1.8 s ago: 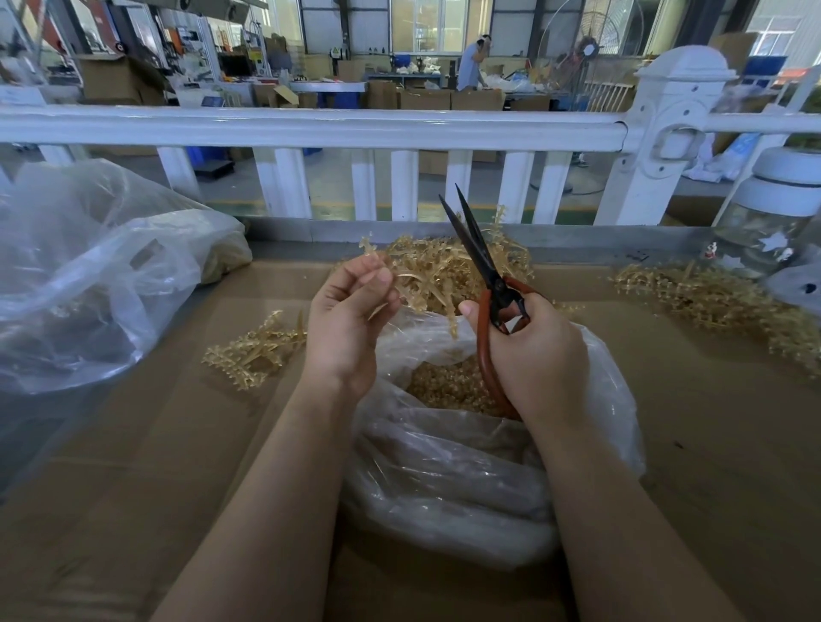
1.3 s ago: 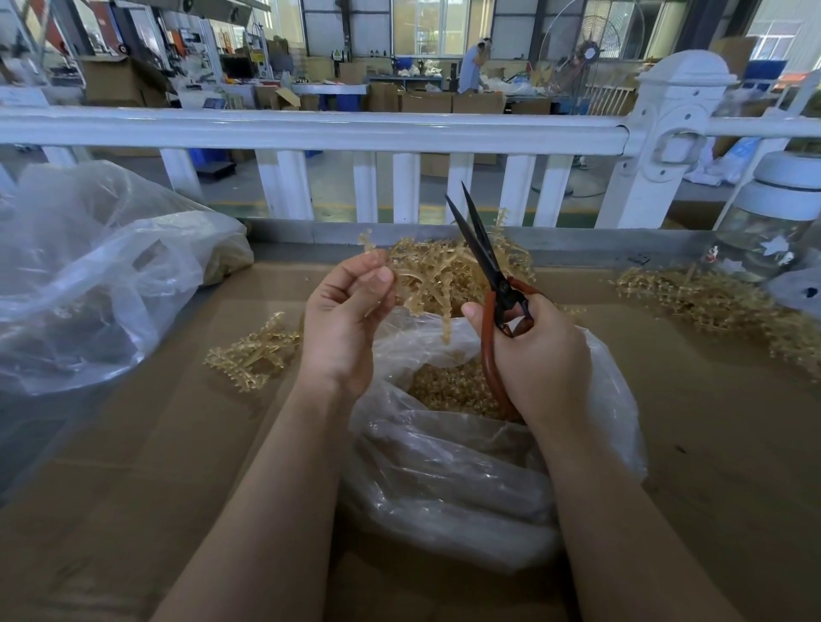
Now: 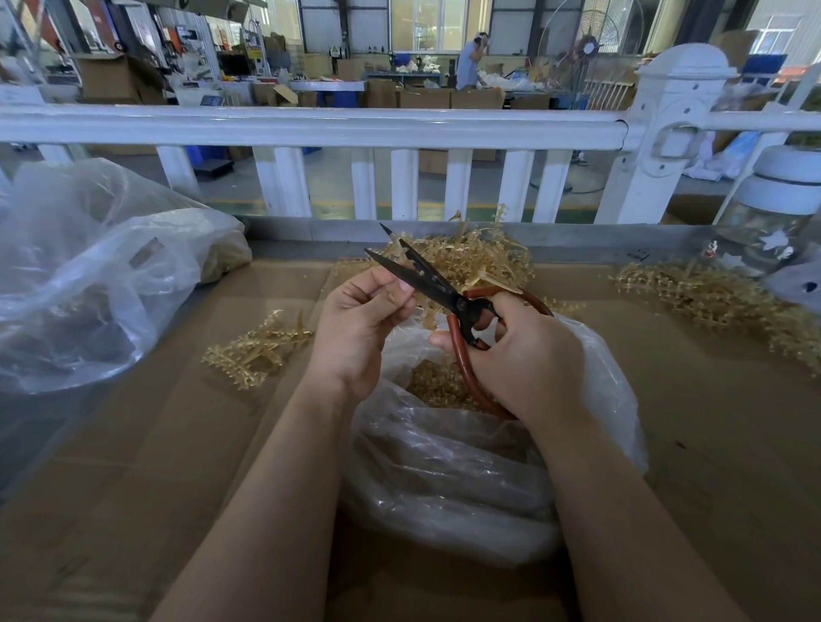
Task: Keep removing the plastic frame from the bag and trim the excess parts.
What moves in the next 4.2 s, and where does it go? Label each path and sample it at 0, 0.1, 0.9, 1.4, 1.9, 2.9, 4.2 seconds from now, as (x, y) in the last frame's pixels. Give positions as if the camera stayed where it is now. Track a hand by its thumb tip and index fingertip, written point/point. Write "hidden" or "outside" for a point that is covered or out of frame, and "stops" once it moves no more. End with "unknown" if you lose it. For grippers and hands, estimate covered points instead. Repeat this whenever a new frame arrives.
black scissors with red-brown handles: (464, 308) (464, 308) (464, 307) (478, 300) (484, 302) stops
gold plastic sprig frame: (436, 282) (436, 282) (438, 283) (295, 283) (278, 303) (237, 347) (237, 347)
left hand: (413, 291)/(412, 285) (413, 291)/(412, 285) (413, 287)/(414, 281) (268, 270)/(255, 265) (191, 337)/(147, 319) (413, 344)/(434, 322) (436, 312)/(413, 319)
right hand: (431, 330)/(472, 327) (431, 331)/(473, 329) (431, 331)/(470, 329) (449, 319)/(494, 331) (456, 317)/(500, 325) (468, 309)/(507, 316) (465, 315)/(503, 320)

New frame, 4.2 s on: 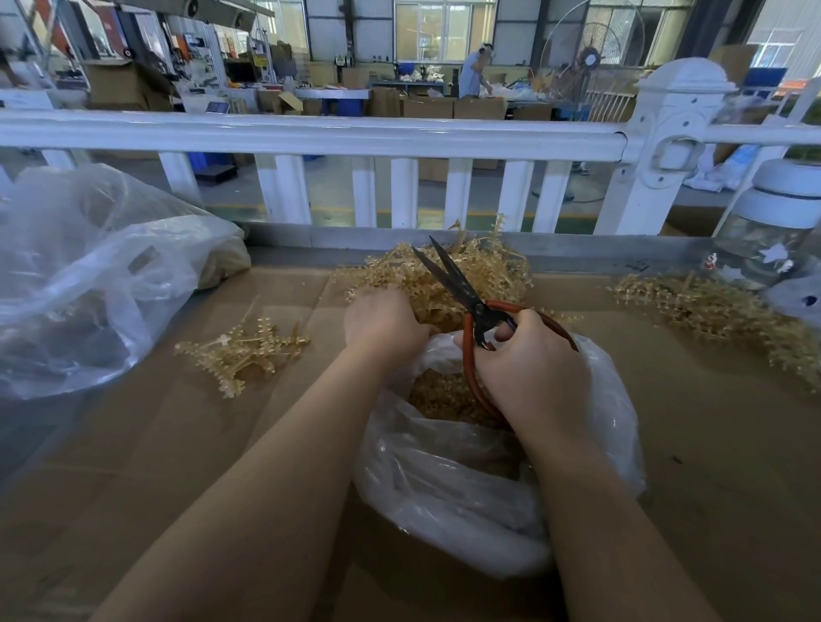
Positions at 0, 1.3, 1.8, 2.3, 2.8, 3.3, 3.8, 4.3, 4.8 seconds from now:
black scissors with red-brown handles: (481, 314) (500, 288) (495, 292) (555, 282) (562, 280) (546, 279) (507, 290) (465, 319) (458, 326)
gold plastic sprig frame: hidden (426, 338) (440, 350) (476, 317) (478, 309) (465, 284) (438, 285) (432, 286) (427, 285)
left hand: (433, 321)/(410, 328) (405, 307)/(408, 304) (413, 307)/(423, 297) (437, 283)/(455, 335) (487, 371)/(492, 369) (454, 336)/(453, 336) (412, 304)/(416, 309) (404, 293)/(401, 301) (404, 298)/(414, 294)
right hand: (461, 325)/(500, 330) (478, 297)/(459, 333) (459, 316)/(460, 331) (507, 294)/(522, 322) (514, 288)/(513, 311) (497, 294)/(497, 301) (465, 298)/(476, 311) (428, 346)/(457, 335) (423, 355)/(450, 334)

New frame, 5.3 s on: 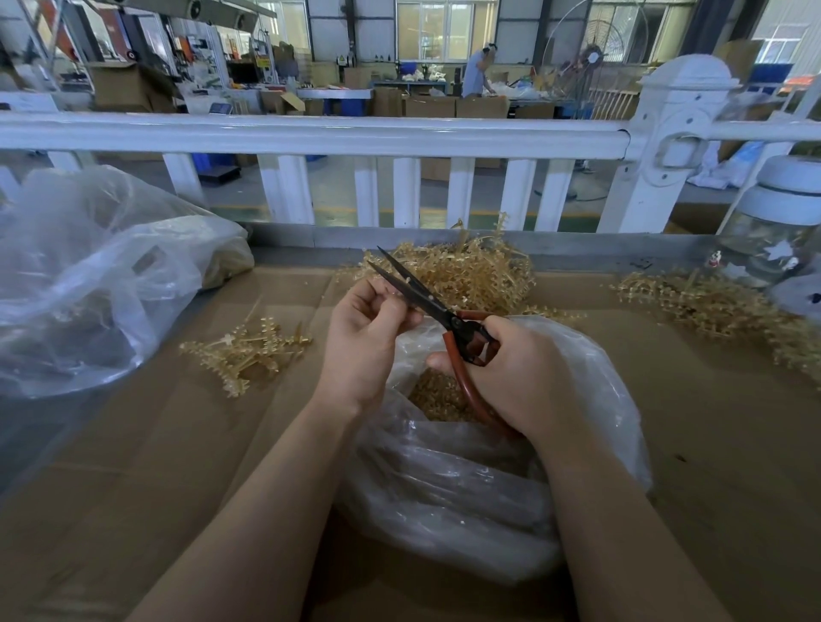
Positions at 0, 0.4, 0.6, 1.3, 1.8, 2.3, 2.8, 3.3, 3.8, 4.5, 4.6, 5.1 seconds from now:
black scissors with red-brown handles: (459, 326) (459, 327) (461, 326) (464, 325) (471, 311) (482, 304) (469, 314) (462, 322) stops
gold plastic sprig frame: (427, 282) (428, 284) (430, 285) (433, 285) (443, 297) (448, 298) (431, 264) (420, 264) stops
left hand: (400, 297)/(409, 297) (401, 299)/(410, 302) (405, 302)/(411, 303) (413, 307)/(416, 308) (430, 320)/(429, 320) (452, 326)/(449, 327) (415, 294)/(417, 311) (402, 296)/(414, 299) (404, 291)/(407, 301) (416, 296)/(407, 318) stops
right hand: (424, 356)/(451, 338) (426, 355)/(450, 327) (429, 353)/(459, 332) (431, 355)/(460, 337) (439, 332)/(459, 344) (453, 329)/(456, 334) (434, 343)/(461, 325) (430, 345)/(467, 333) (429, 349)/(468, 344) stops

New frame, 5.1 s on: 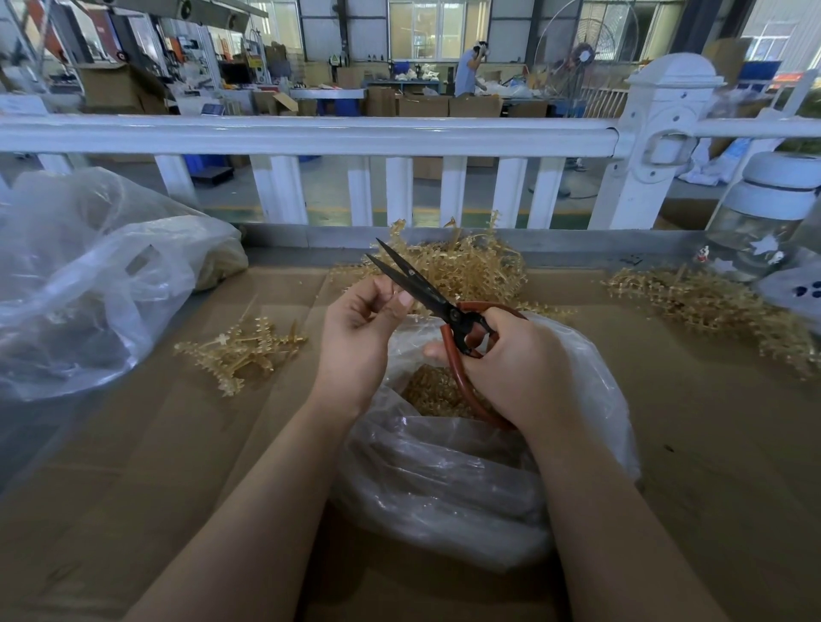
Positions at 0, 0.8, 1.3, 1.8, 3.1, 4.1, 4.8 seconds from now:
black scissors with red-brown handles: (457, 318) (469, 300) (457, 309) (449, 321) (454, 321) stops
gold plastic sprig frame: (416, 267) (431, 284) (428, 287) (407, 278) (412, 281) (418, 279) (413, 288)
left hand: (405, 296)/(398, 314) (439, 325)/(441, 327) (428, 311)/(427, 322) (411, 307)/(406, 318) (405, 303)/(412, 303) (413, 306)/(419, 308) (389, 291)/(399, 297)
right hand: (424, 342)/(462, 340) (442, 325)/(449, 323) (438, 331)/(442, 334) (418, 348)/(449, 323) (422, 348)/(462, 340) (421, 346)/(458, 334) (433, 337)/(454, 323)

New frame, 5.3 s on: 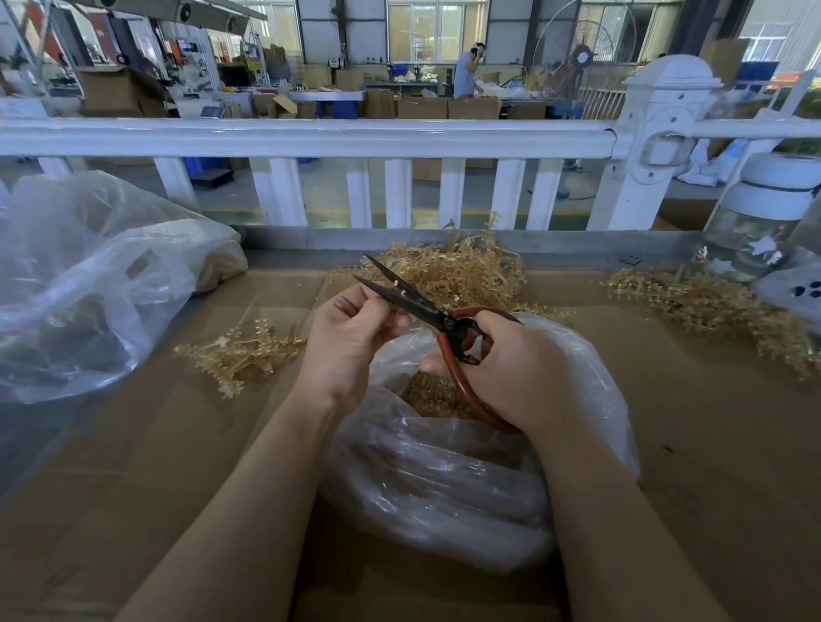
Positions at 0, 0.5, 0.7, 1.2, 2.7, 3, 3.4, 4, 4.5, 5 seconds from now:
black scissors with red-brown handles: (452, 326) (453, 327) (452, 326) (450, 328) (455, 322) (457, 322) (470, 304) (516, 280) (521, 280) (527, 278)
gold plastic sprig frame: (409, 290) (409, 289) (408, 287) (407, 289) (411, 293) (414, 292) (439, 324) (457, 301) (463, 308) (465, 320)
left hand: (393, 297)/(404, 302) (394, 305)/(404, 299) (395, 306)/(403, 298) (386, 308)/(394, 297) (393, 300)/(400, 305) (397, 299)/(401, 303) (410, 322)/(402, 310) (423, 319)/(410, 315) (424, 302)/(411, 298) (447, 322)/(445, 291)
right hand: (418, 356)/(451, 339) (418, 359)/(452, 345) (418, 359)/(458, 352) (416, 359)/(453, 343) (421, 351)/(454, 333) (427, 350)/(456, 335) (452, 320)/(471, 341) (478, 303)/(478, 316) (482, 304)/(480, 310) (484, 307)/(476, 312)

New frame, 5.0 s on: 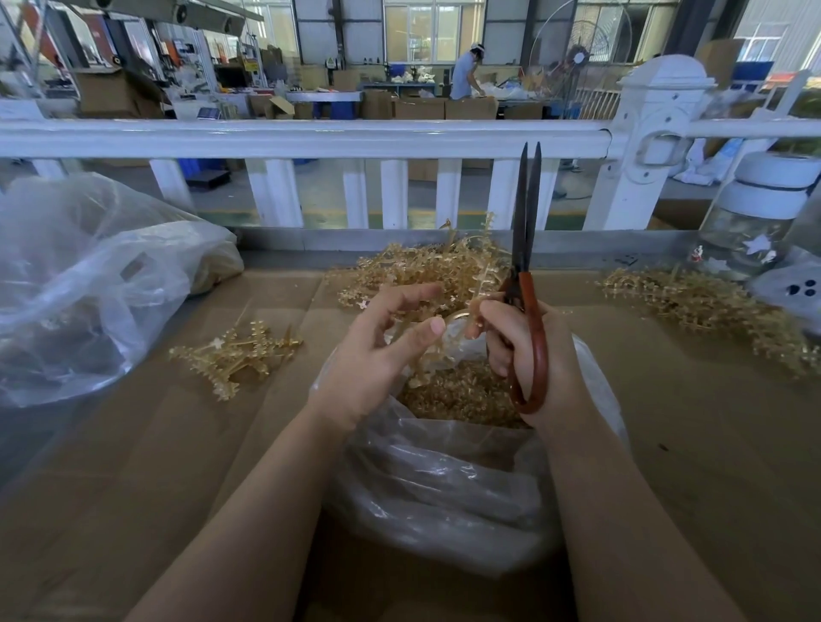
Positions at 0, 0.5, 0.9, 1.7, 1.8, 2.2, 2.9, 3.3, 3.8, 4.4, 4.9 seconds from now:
black scissors with red-brown handles: (521, 278) (506, 281) (482, 292) (474, 293) (476, 292) (474, 294) (449, 322) stops
gold plastic sprig frame: (459, 321) (455, 359) (436, 327) (438, 332) (438, 332) (394, 305) (377, 295) (375, 295) (378, 295) (378, 297) (373, 309)
left hand: (441, 322)/(440, 292) (459, 352)/(456, 360) (433, 320)/(433, 336) (445, 339)/(438, 340) (448, 338)/(448, 342) (415, 302)/(421, 314) (397, 294)/(409, 295) (395, 289)/(408, 290) (399, 294)/(411, 298) (396, 301)/(408, 304) (378, 288)/(386, 290)
right hand: (479, 307)/(471, 313) (466, 308)/(465, 313) (448, 322)/(450, 324) (444, 324)/(444, 329) (445, 319)/(446, 327) (437, 316)/(455, 325) (413, 350)/(443, 326) (412, 352)/(439, 335) (411, 352)/(442, 334) (410, 354)/(435, 326) (413, 352)/(442, 334)

